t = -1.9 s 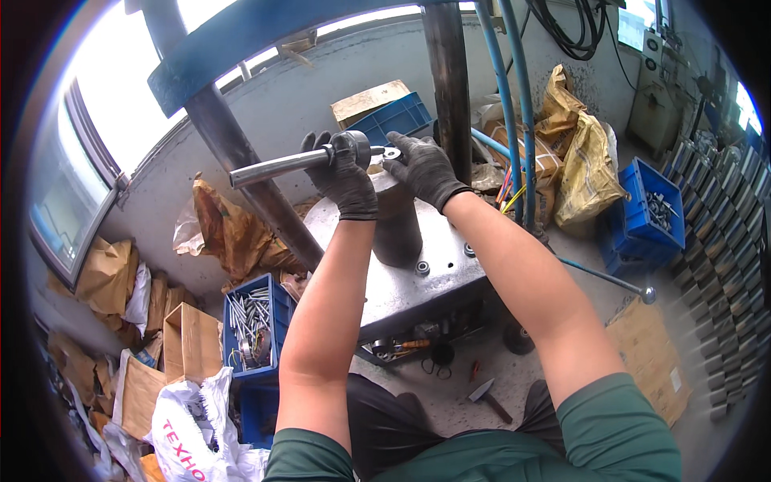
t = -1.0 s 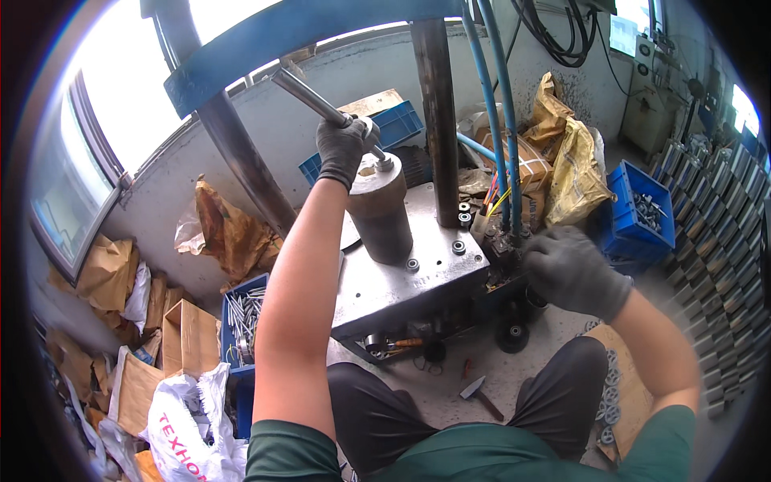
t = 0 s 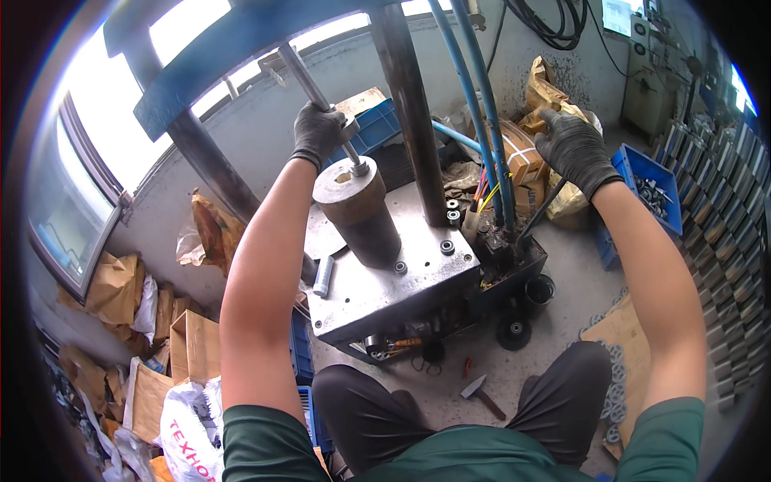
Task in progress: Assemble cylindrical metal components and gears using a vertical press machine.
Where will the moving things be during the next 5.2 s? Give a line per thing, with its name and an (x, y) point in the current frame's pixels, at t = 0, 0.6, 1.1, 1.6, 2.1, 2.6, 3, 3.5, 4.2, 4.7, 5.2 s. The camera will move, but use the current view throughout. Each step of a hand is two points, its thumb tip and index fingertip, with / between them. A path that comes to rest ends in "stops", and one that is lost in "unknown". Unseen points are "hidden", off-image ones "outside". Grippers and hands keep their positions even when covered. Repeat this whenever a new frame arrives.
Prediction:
steel sleeve tube: (304, 76) (305, 72) (316, 67) (316, 66) (316, 67) (317, 69) stops
blue press lever with ball knob: (545, 205) (562, 236) (551, 259) (560, 281) (560, 282) (561, 278) (551, 222) (558, 278) (557, 274) (554, 273) (562, 277)
right hand: (541, 138)/(542, 120) (589, 204)/(587, 197) (579, 293)/(567, 286) (589, 340)/(587, 335) (583, 343)/(589, 336) (589, 334)/(585, 319) (569, 149)/(569, 102) (591, 330)/(584, 315) (590, 320)/(585, 309) (589, 315)/(582, 302) (593, 328)/(584, 318)

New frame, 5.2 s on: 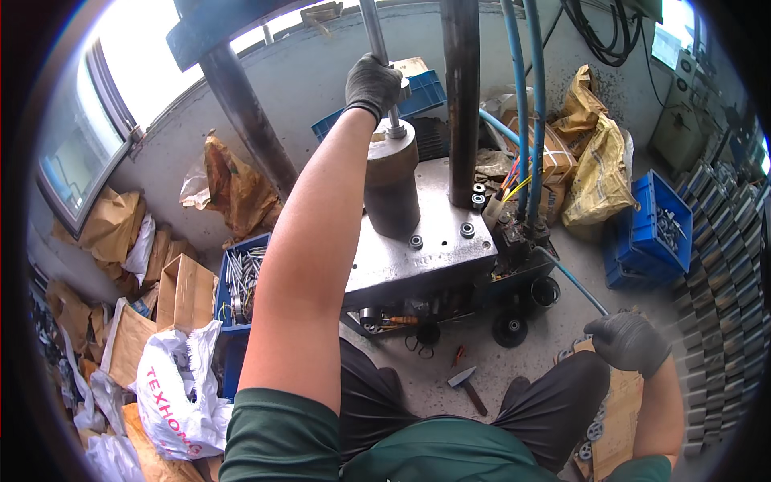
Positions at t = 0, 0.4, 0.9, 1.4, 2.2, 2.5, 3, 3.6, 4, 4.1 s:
steel shaft with fitted gear and bearing: (392, 94) (391, 94) (390, 95) (390, 112) (425, 271) (425, 321) (458, 340) (646, 457) outside outside
steel sleeve tube: (373, 30) (373, 32) (374, 32) (387, 60) (380, 241) (378, 248) stops
blue press lever with ball knob: (578, 284) (575, 282) (584, 227) (584, 217) (588, 270) stops
left hand: (395, 71)/(388, 69) (395, 73)/(387, 70) (394, 72)/(387, 68) (410, 92)/(394, 82) (396, 248)/(416, 250) (417, 284)/(430, 300) (469, 333)/(473, 316) (481, 343)/(491, 327) (471, 356)/(483, 342) (470, 356)/(481, 342)
right hand: (599, 340)/(592, 329) (600, 330)/(595, 319) (618, 161)/(616, 151) (600, 145)/(607, 148) (592, 297)/(603, 282) (471, 329)/(460, 332) (462, 342)/(466, 331) (651, 455)/(655, 447) outside outside

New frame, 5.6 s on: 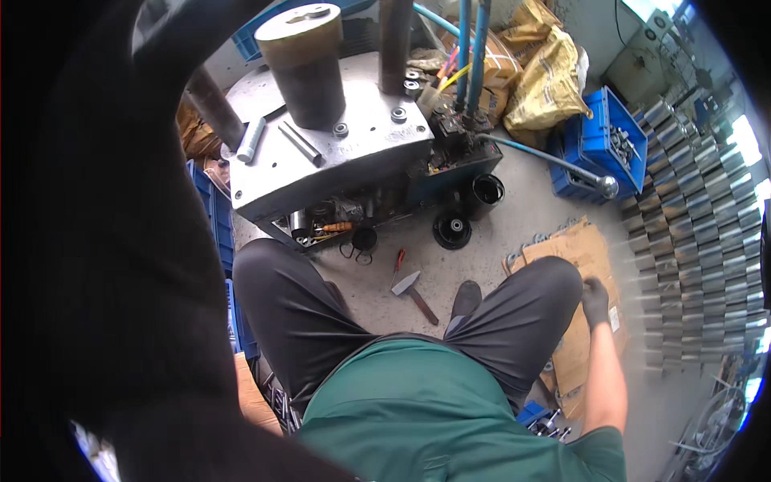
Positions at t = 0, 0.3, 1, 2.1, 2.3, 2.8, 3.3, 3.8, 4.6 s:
steel shaft: hidden hidden hidden hidden hidden (288, 371) (212, 179) (368, 103) (416, 131)
small ball bearing: (399, 114) (399, 114) (399, 114) (399, 114) (399, 114) (399, 114) (399, 114) (407, 112) (441, 93)
right hand: (588, 297)/(590, 287) (524, 198)/(515, 188) (499, 233)/(495, 226) (506, 206)/(498, 199) (504, 213)/(496, 207) (497, 209)/(494, 199) (435, 148)/(430, 134) (407, 138)/(410, 116) (449, 103)/(448, 98)

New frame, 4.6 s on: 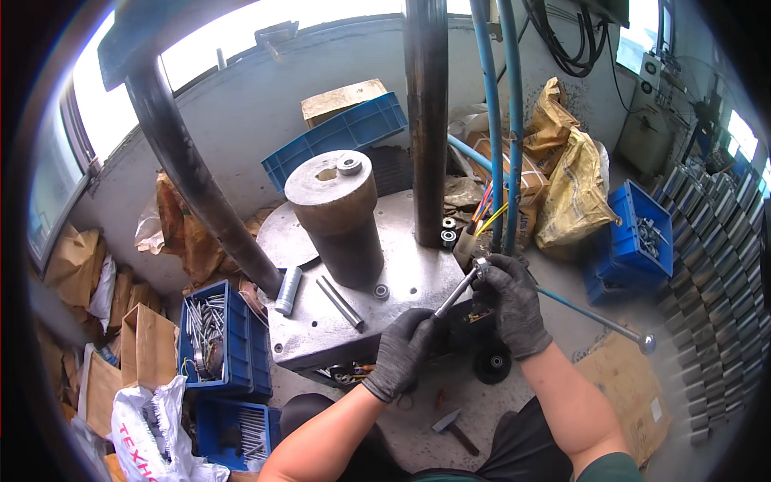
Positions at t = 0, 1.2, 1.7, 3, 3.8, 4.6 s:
steel shaft: (453, 296) (609, 427) (593, 468) (587, 452) (586, 455) (620, 444)
small ball bearing: (481, 265) (627, 425) (601, 472) (591, 453) (592, 456) (625, 441)
grey metal gear: hidden (614, 452) (614, 452) (614, 452) (606, 438) (608, 444)
left hand: (431, 323)/(430, 313) (419, 345)/(424, 324) (412, 338)/(417, 322) (411, 342)/(419, 327) (416, 342)/(422, 328) (427, 341)/(434, 330)
right hand: (487, 271)/(485, 261) (623, 414)/(617, 419) (613, 466)/(602, 465) (582, 442)/(586, 443) (587, 443)/(598, 452) (605, 437)/(603, 445)

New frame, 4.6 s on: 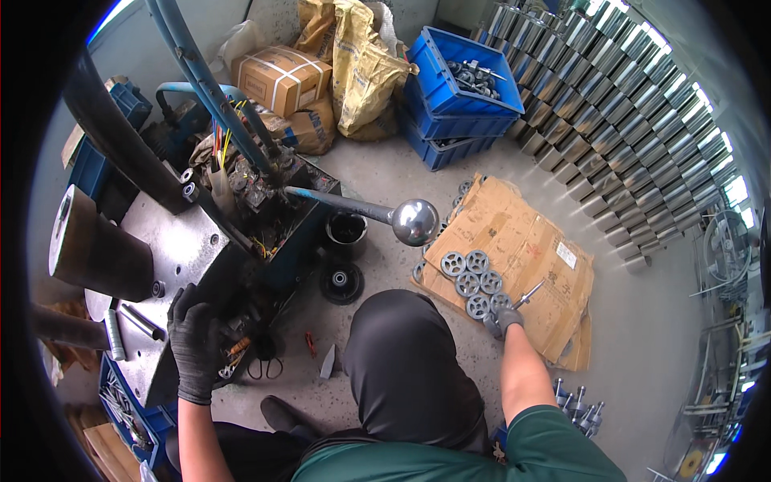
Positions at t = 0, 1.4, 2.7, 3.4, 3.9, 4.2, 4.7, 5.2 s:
steel sleeve tube: (141, 321) (141, 321) (131, 327) (136, 320) (161, 287) (164, 308) hidden hidden
steel shaft: (522, 301) (504, 310) (198, 363) (185, 345) (198, 339) (180, 357) hidden hidden
small ball bearing: (525, 298) (513, 304) (182, 357) (169, 341) (187, 328) (174, 349) hidden hidden
grey metal gear: (496, 323) (490, 338) hidden (147, 440) (166, 418) (153, 422) (53, 244) (62, 217)
left hand: (208, 322)/(204, 308) (195, 345)/(184, 325) (236, 378)/(235, 365) (203, 340)/(218, 341) (216, 340)/(209, 333) (189, 347)/(178, 334) unknown
right hand: (500, 301)/(503, 309) (481, 313)/(474, 315) (243, 343)/(256, 339) (268, 344)/(274, 300) (291, 329)/(287, 321) (285, 329)/(279, 326) (282, 348)/(269, 341) (291, 370)/(279, 357)

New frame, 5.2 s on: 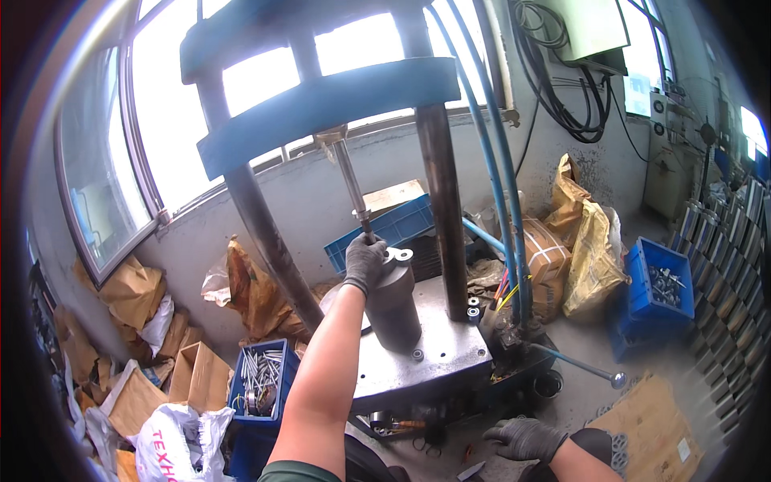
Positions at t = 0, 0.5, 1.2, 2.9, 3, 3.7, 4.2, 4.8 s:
steel sleeve tube: (348, 176) (368, 186) stops
blue press lever with ball knob: (576, 363) (555, 358) (560, 378) (563, 375) (563, 375) (557, 318) (565, 378) (566, 375)
steel shaft: (366, 228) (377, 237) stops
small ball bearing: (363, 214) (375, 227) stops
left hand: (383, 242)/(383, 243) (393, 236)/(379, 228) (379, 217)/(382, 225) (388, 221)/(379, 219) (387, 221)/(379, 218) (386, 232)/(377, 221) stops
right hand: (494, 447)/(489, 438) (575, 379)/(577, 367) (562, 439)/(577, 427) (578, 424)/(585, 414) (578, 423)/(585, 412) (576, 247)/(580, 236) (586, 438)/(580, 426) (589, 420)/(585, 412)

